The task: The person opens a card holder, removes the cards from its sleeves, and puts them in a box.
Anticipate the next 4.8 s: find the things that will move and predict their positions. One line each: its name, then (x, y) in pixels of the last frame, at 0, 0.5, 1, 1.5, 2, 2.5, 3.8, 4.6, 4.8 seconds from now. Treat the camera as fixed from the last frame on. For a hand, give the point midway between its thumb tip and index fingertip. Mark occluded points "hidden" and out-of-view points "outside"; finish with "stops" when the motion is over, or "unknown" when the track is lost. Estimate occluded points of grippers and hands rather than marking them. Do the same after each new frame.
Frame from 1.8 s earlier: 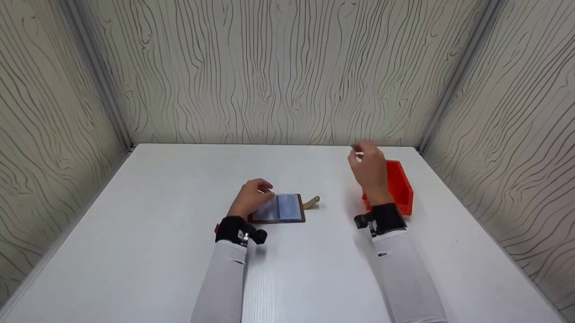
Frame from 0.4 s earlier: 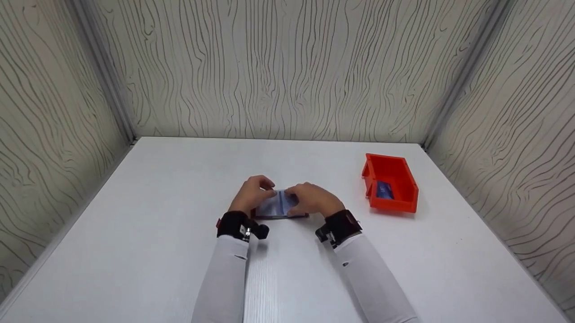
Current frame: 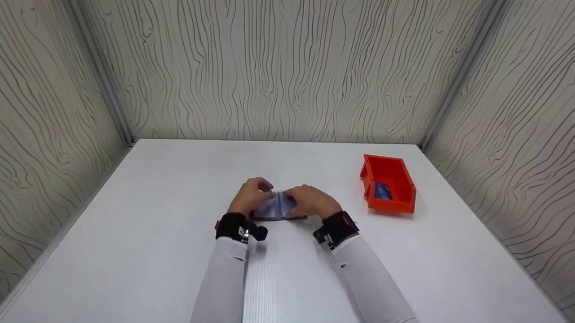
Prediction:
left hand: (280, 199) (280, 200) (280, 200) (280, 200) (281, 200) (281, 199) (264, 189) (267, 191) (271, 190)
right hand: (291, 215) (290, 215) (293, 216) (300, 205) (300, 207) (302, 205) (277, 208) (274, 217) (280, 210)

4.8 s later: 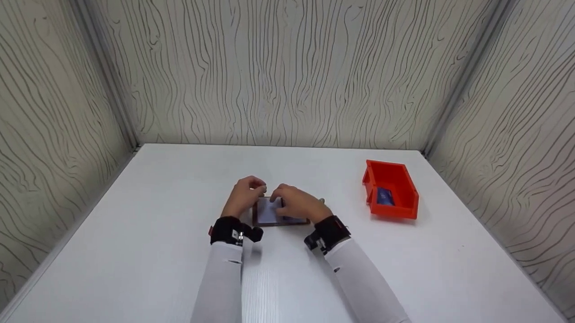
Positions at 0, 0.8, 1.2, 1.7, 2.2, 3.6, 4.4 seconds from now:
left hand: (273, 195) (285, 209) stops
right hand: (282, 215) (302, 217) (302, 218) (297, 218) stops

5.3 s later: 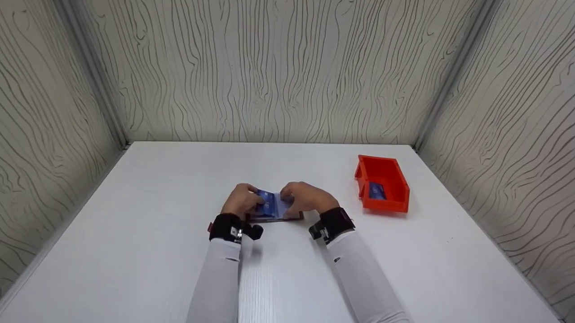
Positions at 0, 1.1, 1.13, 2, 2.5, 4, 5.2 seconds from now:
blue credit card: (264, 204) (258, 186) (258, 186) (272, 178) (276, 178) (298, 163) (383, 177)
left hand: (268, 205) (259, 187) (259, 187) (275, 179) (280, 179) (278, 205) (276, 204)
right hand: (289, 214) (289, 212) (288, 211) (287, 183) (290, 184) (312, 168) (397, 174)

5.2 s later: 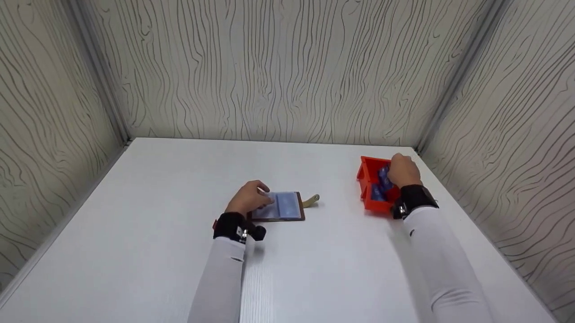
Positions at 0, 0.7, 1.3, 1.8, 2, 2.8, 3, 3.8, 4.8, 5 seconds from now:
blue credit card: (385, 179) (380, 188) stops
right hand: (400, 176) (393, 180) (393, 177) (378, 165) (345, 169) (290, 213) (290, 216) (290, 218) (294, 201) (297, 199)

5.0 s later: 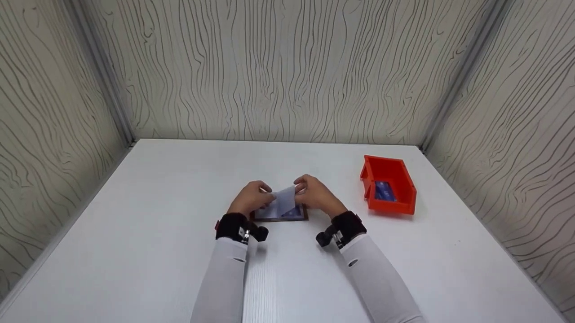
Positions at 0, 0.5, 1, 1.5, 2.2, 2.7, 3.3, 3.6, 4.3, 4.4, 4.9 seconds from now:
left hand: (281, 202) (281, 202) (277, 194) (276, 192) (262, 188) (266, 191) (282, 192) (286, 204) (280, 207) stops
right hand: (300, 199) (299, 205) (298, 203) (297, 202) (278, 204) (272, 219) (296, 203) (300, 210) (298, 214) stops

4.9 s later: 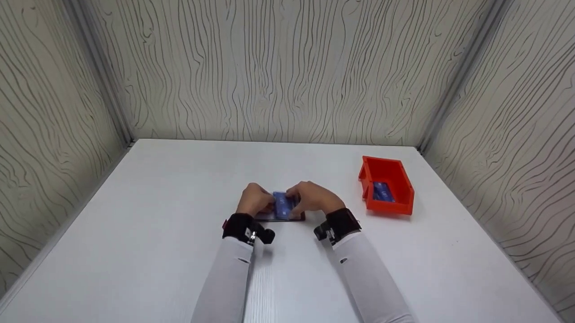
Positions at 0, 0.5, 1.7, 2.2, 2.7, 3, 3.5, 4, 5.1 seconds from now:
blue credit card: (283, 205) (282, 205) (279, 204) (276, 204) (275, 203) (270, 202) (264, 198) (262, 197) (274, 171)
left hand: (280, 208) (282, 207) (277, 206) (278, 206) (277, 205) (273, 203) (268, 200) (264, 197) (277, 174)
right hand: (293, 215) (288, 213) (291, 214) (291, 216) (291, 216) (290, 216) (290, 216) (291, 216) (290, 179)

